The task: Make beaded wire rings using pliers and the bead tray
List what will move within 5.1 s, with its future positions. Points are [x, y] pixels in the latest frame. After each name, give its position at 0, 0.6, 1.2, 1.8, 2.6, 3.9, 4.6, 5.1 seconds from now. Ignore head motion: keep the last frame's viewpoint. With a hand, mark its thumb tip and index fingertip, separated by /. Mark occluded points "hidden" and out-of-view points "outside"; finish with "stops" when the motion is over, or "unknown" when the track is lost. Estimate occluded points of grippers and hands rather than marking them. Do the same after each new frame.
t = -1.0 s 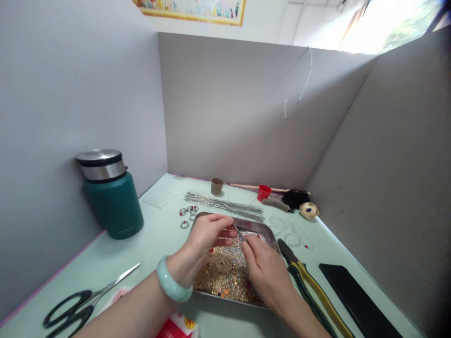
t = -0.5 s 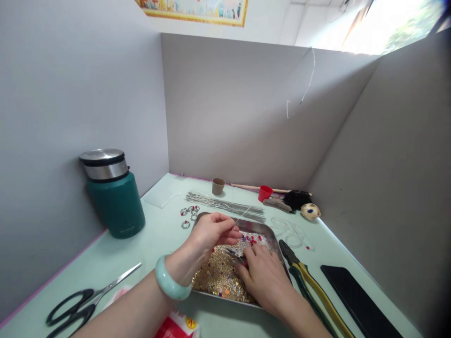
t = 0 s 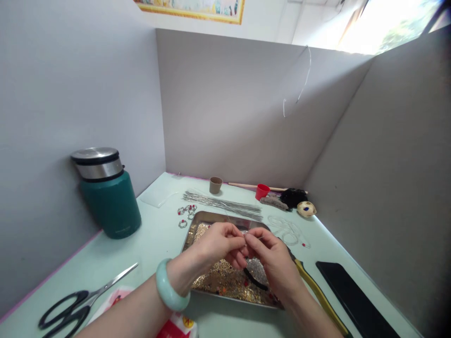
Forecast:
small black-handled pliers: [254, 277] [256, 279] [254, 278] [253, 277] [254, 278] [255, 247] [257, 241] [258, 246]
thin beaded silver wire: [244, 236] [247, 238] [247, 239] [247, 236] [247, 238] [235, 231] [245, 236] [245, 234]
left hand: [250, 241]/[246, 243] [250, 247]/[251, 248] [252, 239]/[250, 248] [251, 233]/[250, 242] [250, 240]/[247, 245] [240, 221]/[238, 223] [248, 238]/[245, 243] [247, 235]/[244, 237]
right hand: [248, 233]/[247, 239] [250, 233]/[250, 240] [251, 232]/[251, 240] [253, 233]/[251, 243] [250, 233]/[249, 243] [256, 226]/[244, 232] [247, 234]/[248, 238] [248, 234]/[247, 236]

